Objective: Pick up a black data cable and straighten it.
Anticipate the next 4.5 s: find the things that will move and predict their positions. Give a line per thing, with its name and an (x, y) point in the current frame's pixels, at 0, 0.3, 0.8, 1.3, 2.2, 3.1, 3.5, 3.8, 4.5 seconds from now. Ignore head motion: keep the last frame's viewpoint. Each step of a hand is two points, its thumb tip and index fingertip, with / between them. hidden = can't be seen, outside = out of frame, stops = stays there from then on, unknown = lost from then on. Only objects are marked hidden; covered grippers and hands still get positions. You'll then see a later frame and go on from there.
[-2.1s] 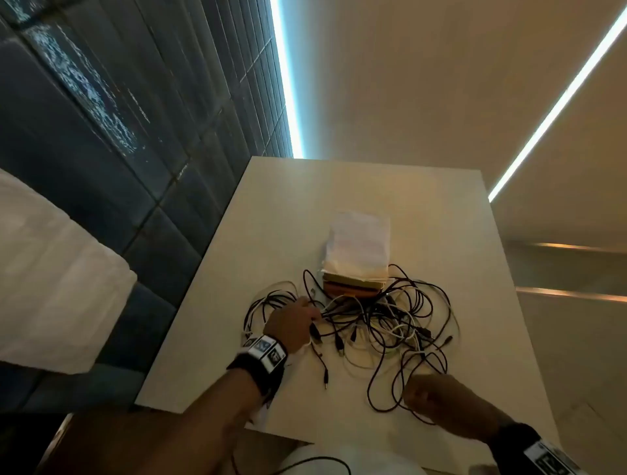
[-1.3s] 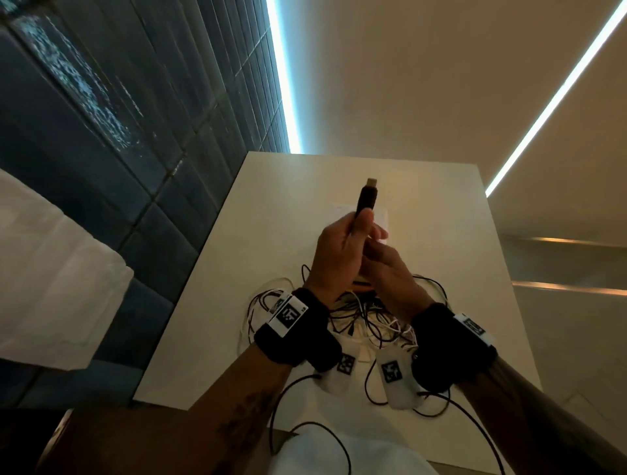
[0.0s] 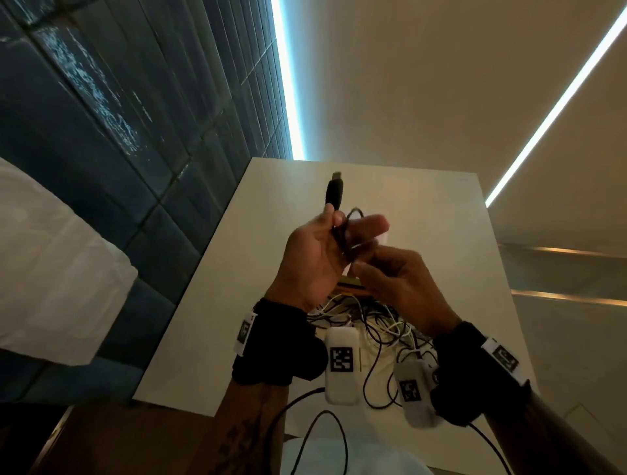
black data cable with thick plug: (345, 235) (351, 244) (335, 241) (350, 221) (345, 243) (338, 247) (342, 239) (335, 242) (341, 238)
left hand: (328, 208)/(342, 224) (315, 192)/(324, 205) (299, 190)/(310, 201) (325, 231)/(334, 242) (306, 208)/(316, 223) (312, 218)/(324, 231) (309, 209)/(318, 224) (301, 211)/(310, 227) (317, 216)/(330, 228)
right hand: (358, 266)/(356, 278) (372, 291)/(373, 311) (378, 313)/(379, 326) (376, 241)/(373, 250) (363, 308)/(360, 323) (341, 277)/(349, 283) (359, 290)/(358, 309) (362, 303)/(360, 319) (342, 242)/(358, 266)

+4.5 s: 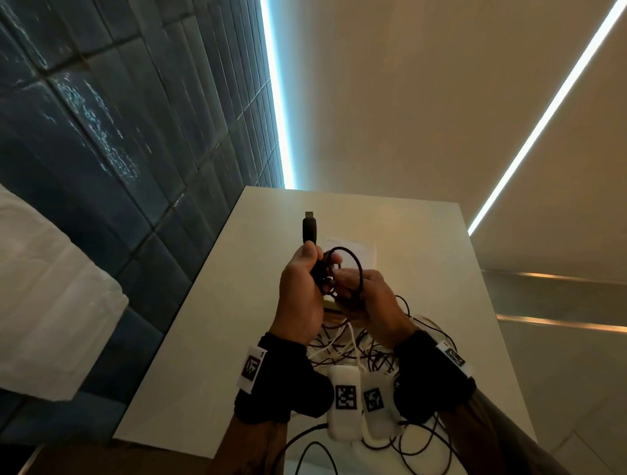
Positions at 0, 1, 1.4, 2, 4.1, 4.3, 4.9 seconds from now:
black data cable with thick plug: (333, 266) (321, 287) (296, 283) (376, 313) (389, 348) (397, 345) (386, 340)
black USB data cable: (400, 416) (400, 416) (400, 416) (400, 416) (400, 416) (400, 416) (459, 385)
left hand: (310, 245)/(323, 257) (286, 245)/(294, 260) (265, 239)/(278, 253) (354, 256)/(361, 271) (339, 237)/(352, 247) (348, 238)/(360, 250) (385, 258)/(399, 273)
right hand: (334, 271)/(350, 294) (372, 331)/(380, 357) unknown

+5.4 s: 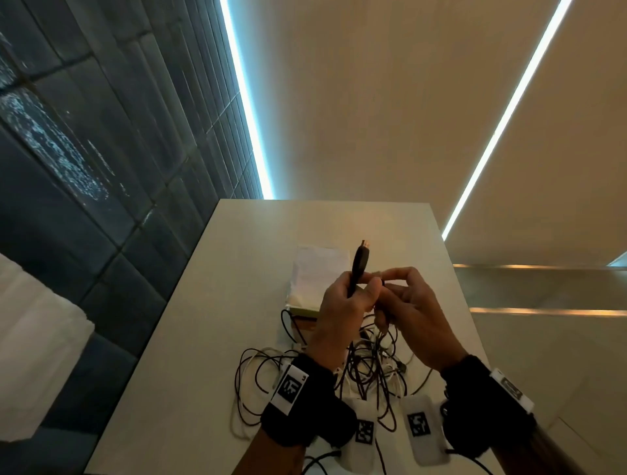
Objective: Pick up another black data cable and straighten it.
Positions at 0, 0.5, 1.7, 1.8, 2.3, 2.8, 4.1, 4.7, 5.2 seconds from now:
black data cable with thick plug: (364, 348) (352, 346) (311, 340) (309, 341) (315, 347) (320, 351) (319, 337) (301, 343) (293, 348)
black USB data cable: (380, 348) (373, 336) (337, 318) (336, 320) (332, 274) (332, 317) (327, 273) (309, 280) (307, 265)
left hand: (377, 282)/(378, 282) (353, 261)/(369, 274) (276, 250)/(285, 263) (271, 251)/(280, 265) (304, 268)/(311, 278) (298, 253)/(305, 272) (290, 253)/(300, 268) (267, 251)/(272, 265) (266, 262)/(273, 273)
right hand: (379, 284)/(379, 277) (368, 295)/(359, 307) (363, 327)/(368, 345) (366, 328)/(370, 344) (347, 285)/(345, 295) (339, 320)/(345, 339) (326, 303)/(330, 318) (327, 315)/(331, 334) (334, 275)/(330, 286)

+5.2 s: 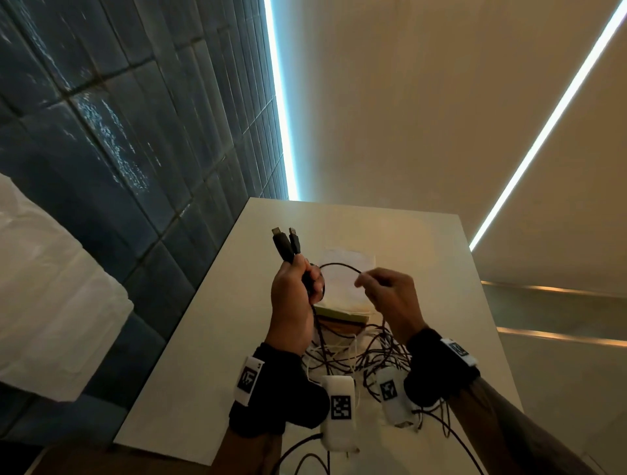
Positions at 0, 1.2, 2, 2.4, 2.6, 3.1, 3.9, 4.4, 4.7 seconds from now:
black data cable with thick plug: (321, 343) (308, 341) (330, 322) (320, 322) (311, 319) (312, 337) (322, 326) (302, 331) (315, 340)
black USB data cable: (338, 264) (321, 282) (336, 264) (331, 265) (319, 262) (320, 268) (334, 270) (317, 273) (327, 276)
left hand: (300, 258)/(306, 269) (291, 249)/(298, 265) (296, 242)/(304, 255) (290, 239)/(297, 254) (276, 233)/(285, 249) (294, 255)/(300, 269) (297, 244)/(305, 259) (284, 243)/(294, 261) (305, 260)/(314, 274)
right hand: (363, 277)/(358, 286) (365, 306)/(363, 325) (342, 301)/(351, 324) (348, 313)/(352, 332) (350, 317)/(351, 334) (352, 263)/(349, 276) (347, 313)/(351, 329) (368, 304)/(367, 317) (351, 271)/(347, 283)

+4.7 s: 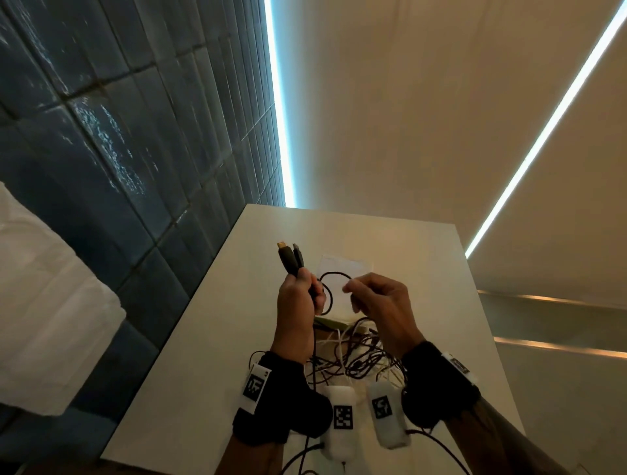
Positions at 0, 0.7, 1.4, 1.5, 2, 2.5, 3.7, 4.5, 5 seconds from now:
black data cable with thick plug: (315, 353) (319, 342) (307, 342) (310, 344) (321, 334) (318, 338) (311, 340) hidden hidden
black USB data cable: (327, 287) (330, 278) (320, 282) (323, 283) (331, 275) (328, 277) (314, 284) hidden hidden
left hand: (305, 270)/(313, 285) (294, 254)/(302, 269) (291, 255)/(298, 272) (297, 259)/(304, 275) (301, 253)/(309, 268) (296, 254)/(304, 269) (300, 260)/(313, 273) unknown
right hand: (351, 282)/(347, 294) (349, 324)/(350, 344) (365, 298)/(359, 308) (358, 285)/(353, 292) (334, 300)/(333, 315) (337, 314)/(339, 330) (329, 283)/(326, 304) unknown

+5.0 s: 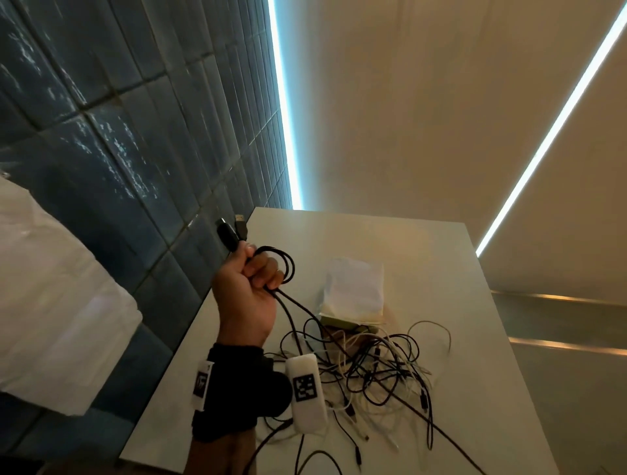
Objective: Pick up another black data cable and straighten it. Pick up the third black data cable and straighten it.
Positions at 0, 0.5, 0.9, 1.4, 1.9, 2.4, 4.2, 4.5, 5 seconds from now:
black data cable with thick plug: hidden hidden (352, 362) (351, 357) (351, 352) (350, 347) (318, 369) (304, 368) (299, 354)
black USB data cable: hidden hidden (376, 310) (387, 310) (399, 310) (411, 311) (326, 375) (310, 371) (304, 358)

